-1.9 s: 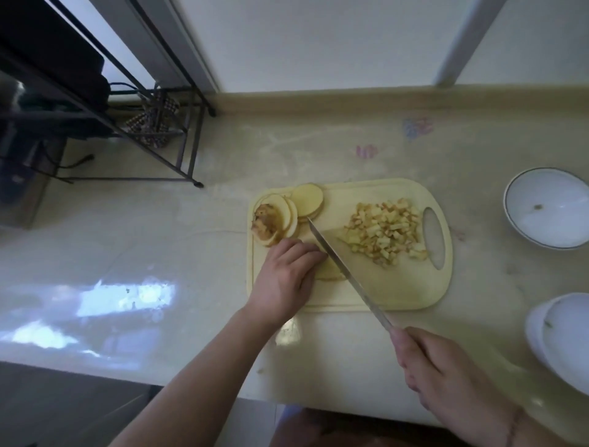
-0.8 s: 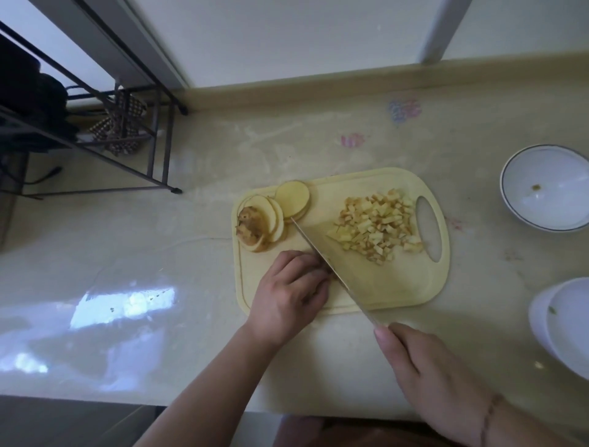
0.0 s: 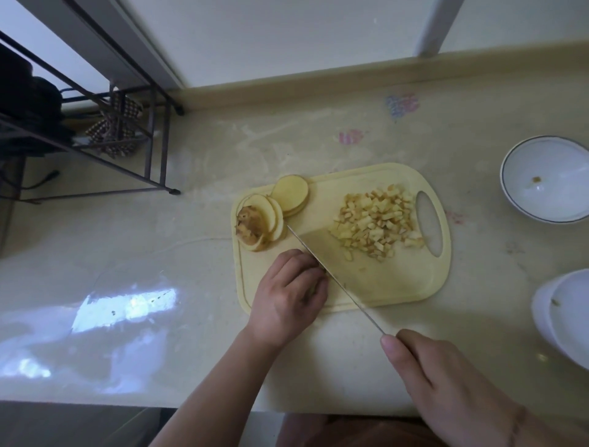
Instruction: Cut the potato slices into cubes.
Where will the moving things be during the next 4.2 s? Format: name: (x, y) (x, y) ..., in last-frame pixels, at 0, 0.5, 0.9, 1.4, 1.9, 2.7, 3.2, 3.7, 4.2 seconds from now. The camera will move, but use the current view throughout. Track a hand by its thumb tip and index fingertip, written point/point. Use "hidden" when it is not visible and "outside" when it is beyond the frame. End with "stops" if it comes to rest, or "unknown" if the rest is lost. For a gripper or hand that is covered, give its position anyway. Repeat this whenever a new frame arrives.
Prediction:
steel cleaver with brown handle: (350, 295) (356, 279) (342, 297) (335, 286) (343, 300) (352, 296) (340, 310) (347, 297) (325, 308)
bunch of potato strips: (327, 269) (325, 274) (323, 271) (322, 273) (319, 270) (341, 260) (331, 265) (339, 262) (327, 264)
left hand: (320, 273)/(318, 269) (320, 273)/(316, 271) (315, 274)/(313, 272) (313, 275)/(313, 272) (306, 276)/(304, 275) (306, 276)/(304, 275) (300, 276)/(300, 276) (301, 277)/(299, 277) (282, 280)/(284, 281)
right hand: (391, 338)/(412, 369) (397, 317)/(407, 352) (381, 344)/(405, 371) (375, 324)/(395, 358) (390, 350)/(408, 373) (398, 338)/(417, 371) (386, 353)/(412, 381) (388, 336)/(411, 367) (366, 351)/(393, 378)

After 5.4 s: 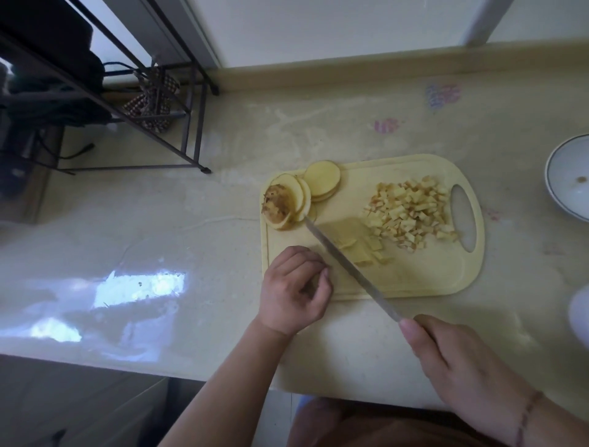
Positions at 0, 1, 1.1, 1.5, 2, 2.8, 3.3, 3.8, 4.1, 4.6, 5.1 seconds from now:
steel cleaver with brown handle: (365, 284) (367, 317) (379, 317) (406, 295) (433, 270) (508, 218) (497, 230) (490, 228) (494, 233) (505, 213) (520, 188)
bunch of potato strips: (358, 250) (364, 255) (370, 256) (375, 243) (394, 231) hidden hidden hidden hidden hidden hidden
left hand: (322, 262)/(322, 269) (252, 259)/(262, 270) (257, 258)/(267, 268) (273, 252)/(278, 269) (277, 241)/(287, 255) (342, 195)/(394, 182) (348, 175)/(404, 163) (354, 173)/(386, 158) (382, 166)/(395, 167) (407, 188)/(426, 189) (432, 209)/(455, 208)
right hand: (414, 325)/(427, 357) (398, 367)/(400, 340) (424, 373)/(409, 334) (443, 331)/(458, 333) (479, 306)/(486, 306) (583, 244)/(580, 278) (569, 257)/(562, 287) (560, 248)/(558, 284) (568, 251)/(559, 289) (584, 230)/(566, 273) outside/(568, 251)

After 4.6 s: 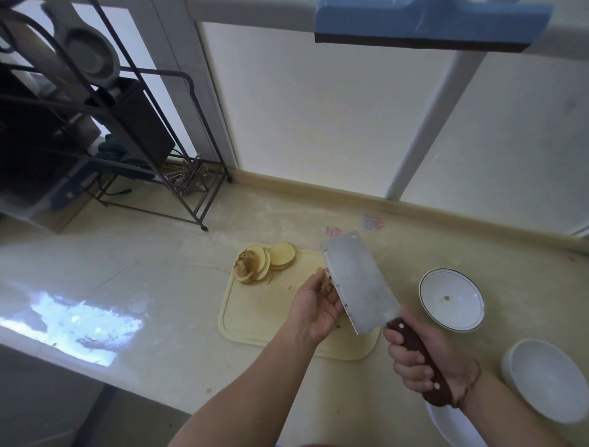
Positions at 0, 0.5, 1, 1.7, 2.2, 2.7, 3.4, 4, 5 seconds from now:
steel cleaver with brown handle: (367, 296) (375, 283) (396, 276) (384, 296) (388, 303) (374, 304) (363, 304) (326, 327) (313, 334)
small stack of round potato slices: (282, 253) (282, 253) (282, 253) (282, 253) (282, 253) (288, 252) (286, 251) (281, 328) (287, 332)
left hand: (329, 273)/(338, 275) (342, 290)/(355, 292) (330, 271)/(341, 266) (321, 287)/(340, 279) (342, 286)/(343, 274) (291, 260)/(292, 239) (290, 264)/(288, 238) (283, 341)/(282, 302) (289, 335)/(288, 326)
right hand: (397, 312)/(397, 342) (401, 301)/(400, 328) (414, 299)/(415, 330) (395, 335)/(394, 359) (399, 346)/(391, 364) (384, 350)/(379, 368) (370, 348)/(369, 366) (348, 353)/(367, 378) (345, 347)/(355, 369)

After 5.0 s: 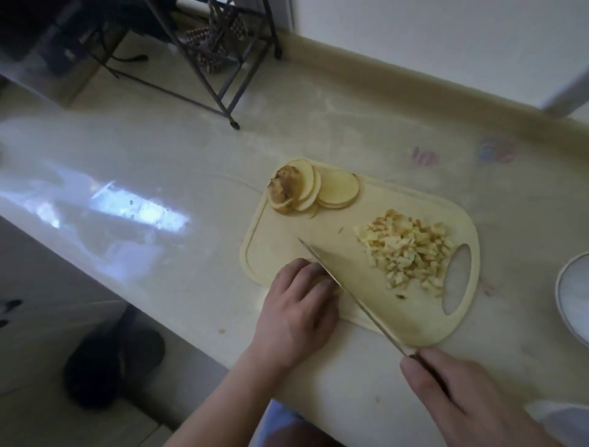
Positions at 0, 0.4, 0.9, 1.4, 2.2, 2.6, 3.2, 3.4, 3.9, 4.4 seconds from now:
steel cleaver with brown handle: (368, 312) (363, 301) (364, 304) (373, 325) (356, 311) (349, 309) (357, 306) (356, 308) (355, 324) (348, 301)
left hand: (329, 291)/(329, 279) (330, 290)/(332, 279) (328, 292)/(323, 282) (328, 290)/(325, 278) (326, 289)/(322, 282) (326, 289)/(324, 279) (324, 292)/(319, 285) (320, 292)/(316, 289) (319, 290)/(321, 285) (316, 292)/(314, 293)
right hand: (434, 373)/(420, 371) (412, 332)/(414, 361) (402, 348)/(414, 372) (413, 358)/(429, 397) (401, 359)/(413, 377) (387, 349)/(399, 373) (398, 356)/(416, 379) (399, 360)/(409, 370) (400, 366)/(410, 384) (388, 352)/(410, 379)

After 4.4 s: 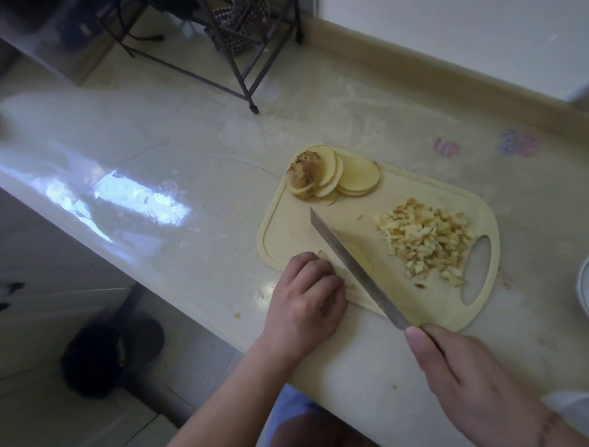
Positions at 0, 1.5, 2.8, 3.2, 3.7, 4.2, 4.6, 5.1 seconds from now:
steel cleaver with brown handle: (371, 287) (370, 283) (364, 276) (356, 295) (359, 282) (428, 295) (477, 312) (451, 317)
small stack of round potato slices: (344, 266) (353, 263) (355, 261) (356, 262) (356, 261) stops
left hand: (334, 279)/(332, 280) (332, 279)/(330, 279) (332, 276)/(331, 276) (328, 276)/(330, 276) (328, 276)/(328, 278) (344, 278)/(342, 277) (340, 278)/(370, 244) (346, 285)/(358, 244)
right hand: (416, 335)/(433, 365) (411, 324)/(430, 359) (406, 317)/(423, 352) (394, 339)/(420, 369) (401, 327)/(420, 361) (487, 357)/(475, 378) (553, 402)/(516, 416) (512, 380)/(497, 412)

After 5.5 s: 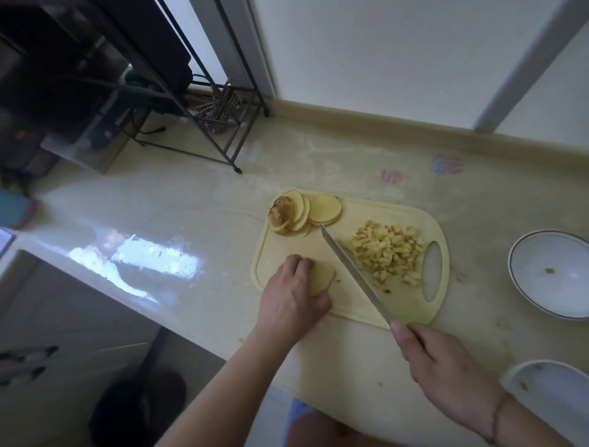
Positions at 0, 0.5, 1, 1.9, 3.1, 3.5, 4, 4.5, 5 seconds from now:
steel cleaver with brown handle: (368, 292) (347, 290) (340, 285) (336, 284) (344, 301) (344, 285) (333, 297) (339, 305) (334, 288)
small stack of round potato slices: (318, 277) (319, 276) (319, 274) (323, 276) (326, 272) (324, 275) (328, 271) stops
left hand: (325, 296)/(310, 270) (325, 286)/(309, 267) (330, 283)/(310, 265) (324, 280)/(323, 271) (322, 283)/(321, 276) (322, 285)/(317, 279) (317, 283)/(317, 282) stops
right hand: (398, 326)/(412, 359) (372, 319)/(390, 354) (364, 317)/(381, 354) (363, 317)/(382, 348) (376, 332)/(391, 356) (373, 312)/(393, 346) (362, 326)/(386, 358) (373, 336)/(386, 359) (363, 315)/(384, 347)

